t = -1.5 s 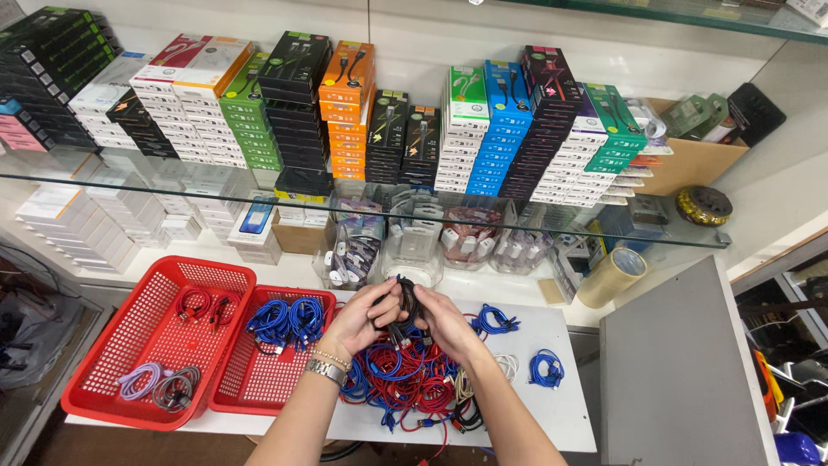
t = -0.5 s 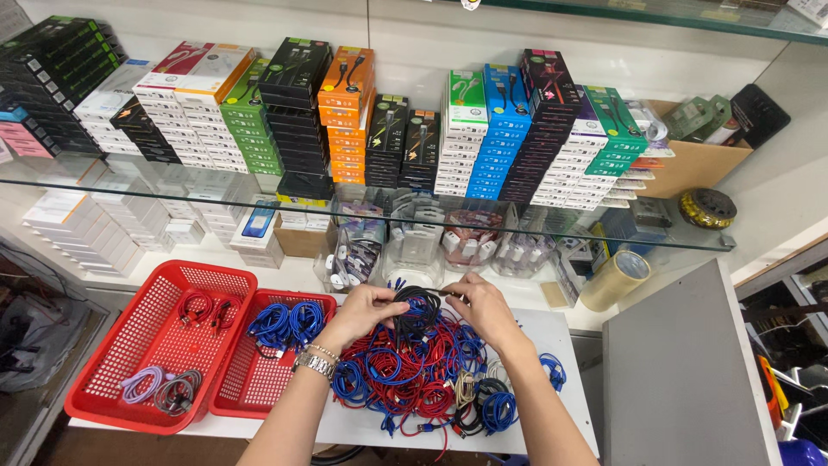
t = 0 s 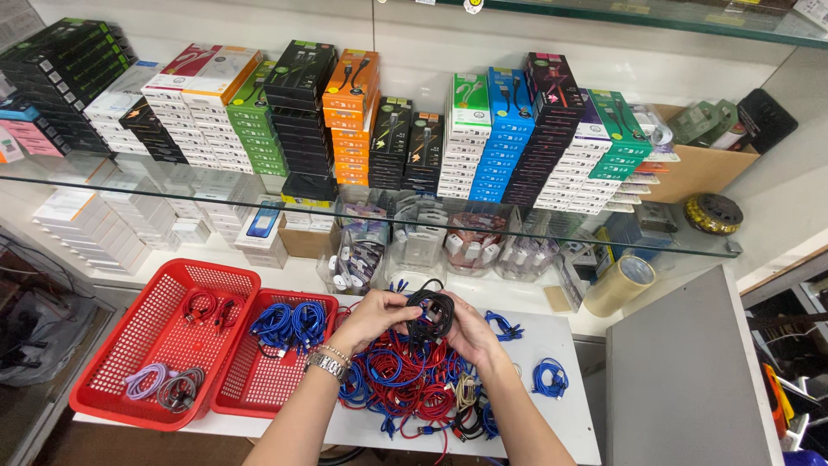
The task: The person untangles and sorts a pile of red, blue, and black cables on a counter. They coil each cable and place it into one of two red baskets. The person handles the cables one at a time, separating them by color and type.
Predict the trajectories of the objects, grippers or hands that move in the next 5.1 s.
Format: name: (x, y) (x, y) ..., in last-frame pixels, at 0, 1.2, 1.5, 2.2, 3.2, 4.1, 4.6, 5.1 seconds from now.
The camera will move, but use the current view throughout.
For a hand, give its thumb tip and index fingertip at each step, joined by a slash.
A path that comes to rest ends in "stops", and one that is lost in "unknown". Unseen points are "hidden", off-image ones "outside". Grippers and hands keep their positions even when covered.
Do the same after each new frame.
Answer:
black coiled cable: (430, 315) (327, 327) (249, 355) (198, 379) (188, 386) stops
blue braided cable: (505, 326) (505, 326) (505, 326) (505, 326) (505, 326) (505, 326) (500, 323) (463, 317)
left hand: (417, 312)/(419, 317) (315, 330)/(308, 323) (234, 360)/(227, 355) (162, 376)/(167, 378) (214, 306)/(218, 308) (419, 308)/(422, 311) (470, 330)/(468, 329) (449, 312)/(450, 315)
right hand: (447, 298)/(439, 297) (346, 317)/(338, 311) (270, 330)/(263, 333) (220, 359)/(222, 358) (225, 306)/(227, 304) (429, 313)/(426, 309) (473, 332)/(483, 320) (463, 320)/(472, 312)

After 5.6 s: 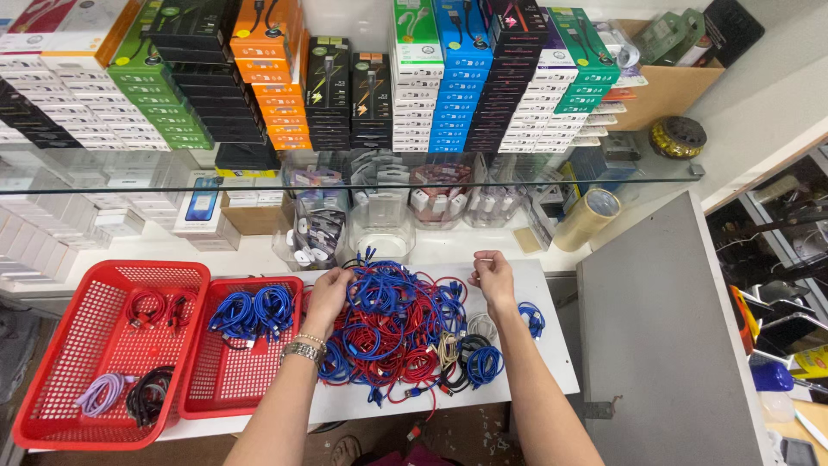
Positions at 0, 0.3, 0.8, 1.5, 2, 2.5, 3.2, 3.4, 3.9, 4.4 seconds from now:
blue braided cable: (446, 293) (383, 289) (390, 283) (394, 290) (394, 307) (391, 293) (384, 296) (385, 302) (387, 304) (393, 305)
left hand: (353, 271)/(358, 282) (385, 297)/(379, 294) (363, 298)/(372, 293) (363, 291)/(364, 277) (395, 303)/(396, 293) (361, 286)/(370, 280) (368, 293)/(367, 305) (392, 315)/(384, 315) (371, 303)/(372, 297) (382, 309)/(378, 301)
right hand: (471, 260)/(472, 253) (386, 313)/(384, 285) (405, 281)/(403, 268) (425, 284)/(416, 279) (402, 294)/(397, 301) (427, 288)/(425, 291) (407, 303)/(405, 285) (398, 314)/(396, 296) (400, 315)/(400, 298) (407, 316)/(411, 309)

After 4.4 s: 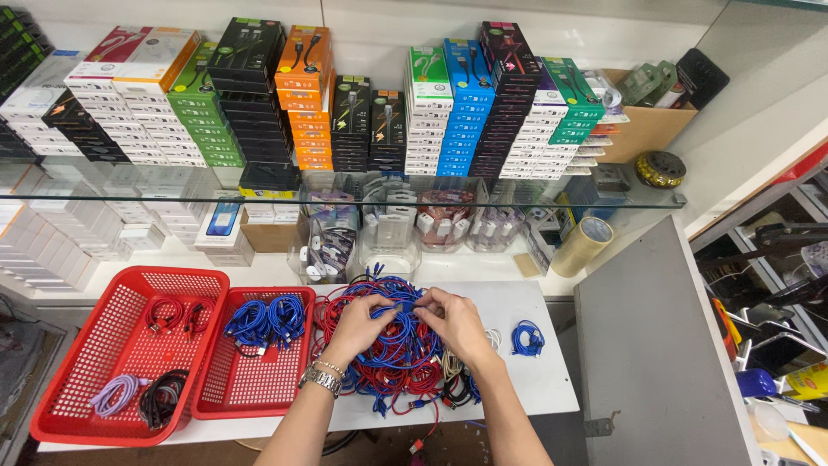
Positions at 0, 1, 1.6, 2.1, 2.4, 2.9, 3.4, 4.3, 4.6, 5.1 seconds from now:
blue braided cable: (402, 308) (423, 282) (403, 271) (402, 274) (407, 264) (384, 280) (382, 278) (425, 295) (377, 298) (379, 297)
left hand: (393, 309)/(389, 303) (357, 292)/(361, 285) (409, 283)/(412, 293) (348, 269)/(357, 269) (321, 273)/(331, 266) (403, 274)/(403, 277) (324, 266)/(327, 259) (426, 304)/(422, 324) (268, 294)/(285, 294) (388, 289)/(394, 295)
right hand: (418, 312)/(421, 306) (480, 278)/(472, 277) (415, 285)/(413, 279) (477, 292)/(470, 290) (506, 271)/(500, 276) (409, 304)/(396, 289) (471, 288)/(468, 297) (455, 282)/(449, 270) (495, 287)/(485, 284) (390, 318)/(385, 317)

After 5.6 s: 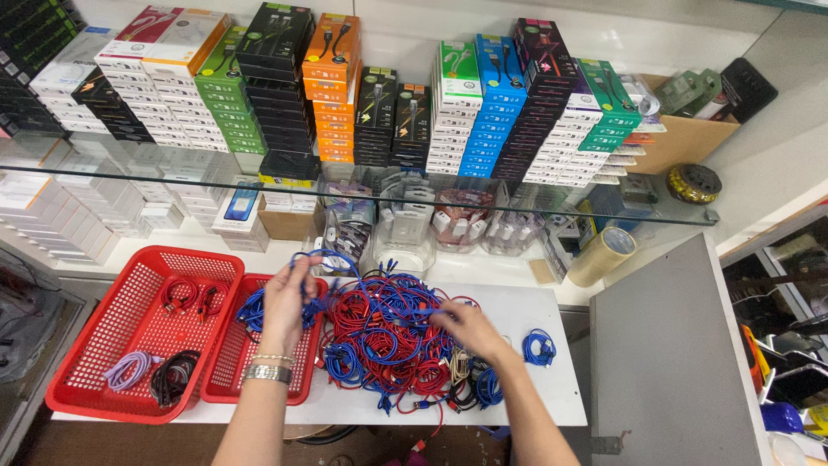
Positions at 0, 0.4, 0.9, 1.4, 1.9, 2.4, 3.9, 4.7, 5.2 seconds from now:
blue braided cable: (347, 269) (386, 272) (399, 287) (386, 288) (405, 266) (337, 283) (377, 288) (358, 274) (374, 293)
left hand: (304, 259)/(321, 262) (306, 277)/(320, 279) (357, 284)/(368, 290) (364, 288)/(379, 296) (325, 317)/(332, 337) (318, 272)/(339, 281) (353, 281)/(361, 304) (339, 262)/(349, 268) (369, 295)/(366, 321)
right hand: (435, 319)/(438, 321) (493, 282)/(491, 278) (447, 290)/(445, 286) (389, 301)/(392, 280) (480, 219)/(474, 223) (348, 310)/(347, 309) (417, 255)/(411, 255) (378, 288)/(371, 295) (402, 272)/(400, 271)

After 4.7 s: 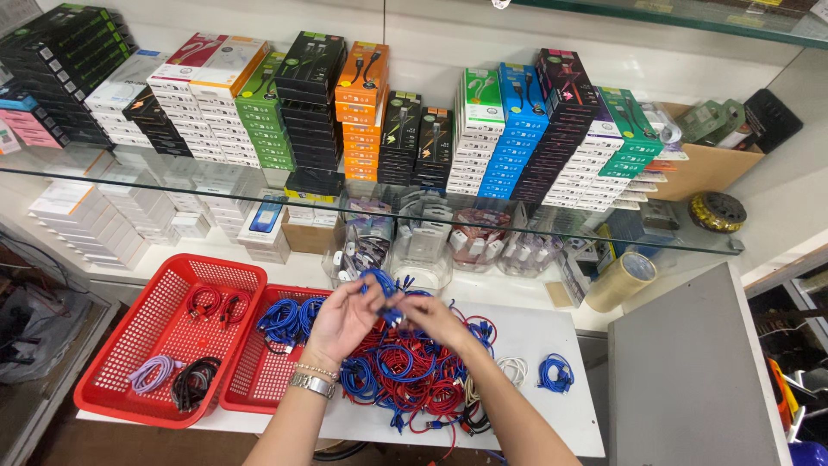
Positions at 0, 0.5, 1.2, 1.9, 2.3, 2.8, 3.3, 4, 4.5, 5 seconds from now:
blue braided cable: (382, 290) (397, 310) (412, 325) (417, 309) (423, 312) (414, 313) (352, 328) (268, 353) (268, 350) (273, 358)
left hand: (365, 277)/(374, 284) (392, 312)/(387, 337) (408, 316)/(402, 340) (407, 302)/(409, 301) (414, 309)/(419, 311) (410, 313)/(406, 315) (345, 325)/(344, 323) (261, 378)/(265, 376) (276, 361)/(274, 361) (373, 323)/(378, 319)
right hand: (400, 305)/(392, 311) (424, 290)/(422, 289) (430, 312)/(426, 312) (441, 312)/(433, 299) (447, 304)/(441, 304) (428, 315)/(432, 290) (366, 326)/(362, 315) (282, 355)/(289, 346) (286, 354)/(297, 344) (390, 313)/(398, 305)

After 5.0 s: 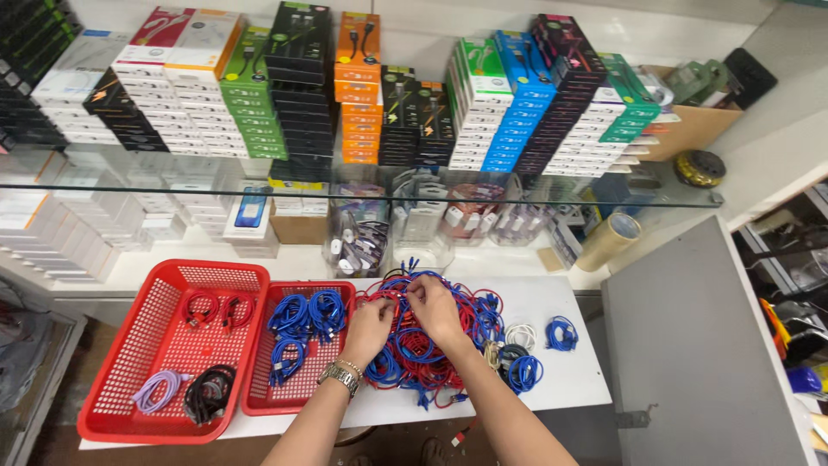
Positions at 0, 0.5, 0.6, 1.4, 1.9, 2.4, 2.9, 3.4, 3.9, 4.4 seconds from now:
blue braided cable: hidden hidden hidden (422, 283) (486, 249) (481, 273) (466, 275) (463, 279) (437, 251) (375, 253)
left hand: (391, 309)/(393, 304) (379, 308)/(381, 309) (372, 320)/(373, 321) (363, 290)/(364, 292) (473, 290)/(453, 256) (489, 285)/(480, 245) (454, 302)/(445, 297) (464, 291)/(462, 279) (456, 293)/(463, 289) (412, 261)/(420, 277)
right hand: (407, 297)/(413, 288) (394, 348)/(397, 342) (391, 358)/(400, 344) (473, 270)/(470, 273) (494, 254)/(482, 234) (497, 265)/(486, 263) (508, 256)/(504, 253) (479, 271)/(472, 269) (481, 249)/(476, 248) (457, 302)/(454, 303)

